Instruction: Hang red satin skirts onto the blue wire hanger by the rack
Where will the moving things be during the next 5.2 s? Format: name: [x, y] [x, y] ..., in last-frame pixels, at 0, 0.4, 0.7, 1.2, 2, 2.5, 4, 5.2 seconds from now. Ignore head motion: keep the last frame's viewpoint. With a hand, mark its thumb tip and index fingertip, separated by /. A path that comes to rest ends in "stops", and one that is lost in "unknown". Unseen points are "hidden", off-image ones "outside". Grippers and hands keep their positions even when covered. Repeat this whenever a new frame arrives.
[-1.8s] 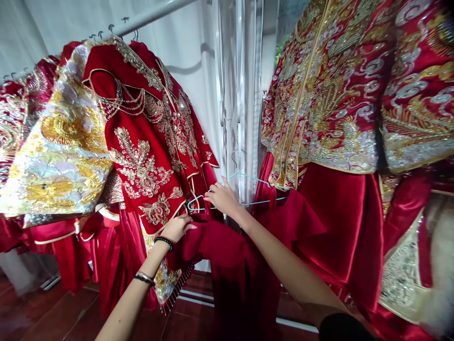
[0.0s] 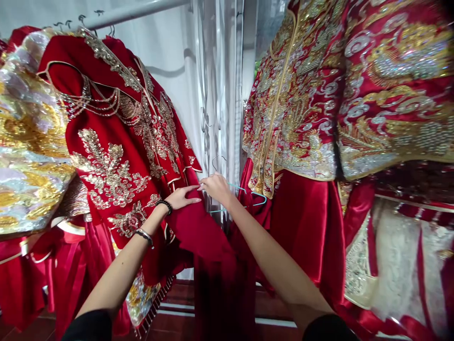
dark red satin garment with straps: [223, 265] [222, 266] [221, 262] [222, 275] [226, 279] [218, 272] [222, 276] [222, 273]
blue wire hanger: [228, 196] [228, 195] [223, 193] [223, 196] [219, 197] stops
left hand: [200, 200]/[198, 185] [202, 191]/[197, 189] [196, 186]/[197, 185] [195, 188]/[202, 182] [195, 192]/[202, 186] [210, 243]/[213, 226] [185, 205]/[184, 205] [190, 207]/[187, 195]
right hand: [200, 186]/[201, 185] [205, 181]/[196, 180] [252, 184]/[259, 184] [261, 206]/[268, 206] [235, 195]/[235, 186] [232, 227]/[227, 219] [261, 193]/[260, 196] [251, 202]/[253, 190]

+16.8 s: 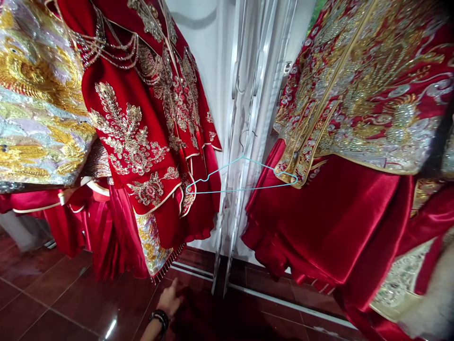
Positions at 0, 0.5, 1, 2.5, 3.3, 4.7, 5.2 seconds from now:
dark red satin garment with straps: [223, 317] [243, 287] [232, 290] [234, 307] [235, 313] [241, 314] [238, 321]
left hand: [178, 299]/[181, 283] [183, 222]/[190, 212] [182, 212]/[180, 214] [206, 258]/[207, 248] [186, 272]/[191, 240] [223, 253]/[208, 213] [223, 251]/[211, 213]

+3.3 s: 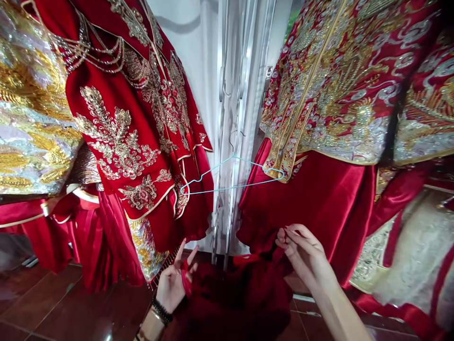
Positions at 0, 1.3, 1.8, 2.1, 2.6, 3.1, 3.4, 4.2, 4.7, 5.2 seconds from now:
dark red satin garment with straps: [233, 303] [238, 304] [236, 312] [235, 313] [232, 309] [226, 308] [222, 309] [208, 303] [224, 288] [233, 269]
left hand: [184, 272]/[187, 240] [219, 248]/[203, 212] [219, 246]/[205, 212] [219, 249]/[207, 214] [199, 255]/[195, 223] [192, 266]/[192, 228] [205, 259]/[201, 224] [202, 244]/[196, 226] [178, 203]/[171, 194] [193, 189]/[189, 177]
right hand: [286, 232]/[286, 231] [259, 269]/[255, 238] [256, 281]/[263, 284] [247, 278]/[250, 283] [258, 242]/[260, 245] [242, 247]/[256, 246] [218, 271]/[235, 261] [201, 260]/[216, 252] [250, 228]/[262, 224] [274, 220]/[285, 218]

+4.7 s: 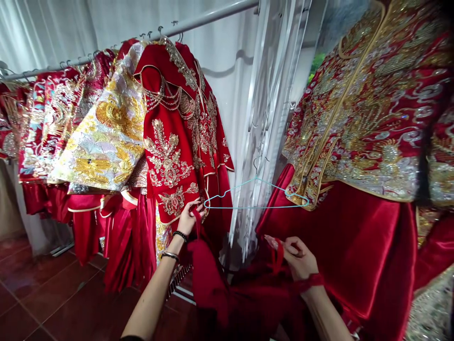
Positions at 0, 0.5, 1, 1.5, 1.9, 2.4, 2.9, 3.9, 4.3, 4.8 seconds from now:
dark red satin garment with straps: [245, 305] [254, 289] [259, 289] [265, 297] [264, 304] [254, 305] [249, 302] [259, 299] [260, 292] [260, 295]
blue wire hanger: [255, 196] [257, 196] [262, 194] [266, 197] [265, 197] [261, 197] [261, 195] [266, 193] stops
left hand: [205, 212]/[199, 204] [219, 202]/[215, 191] [235, 201]/[235, 191] [235, 209]/[234, 200] [235, 210]/[229, 200] [229, 219]/[236, 218] [229, 220]/[236, 219] [237, 211]/[237, 213] [224, 211]/[220, 210] [226, 244]/[224, 241]
right hand: [274, 247]/[286, 247] [300, 245]/[312, 246] [306, 247]/[317, 249] [311, 258]/[321, 262] [309, 259]/[318, 262] [295, 261]/[305, 262] [289, 254]/[296, 253] [294, 253]/[297, 245] [296, 250]/[298, 241] [295, 253]/[295, 243]

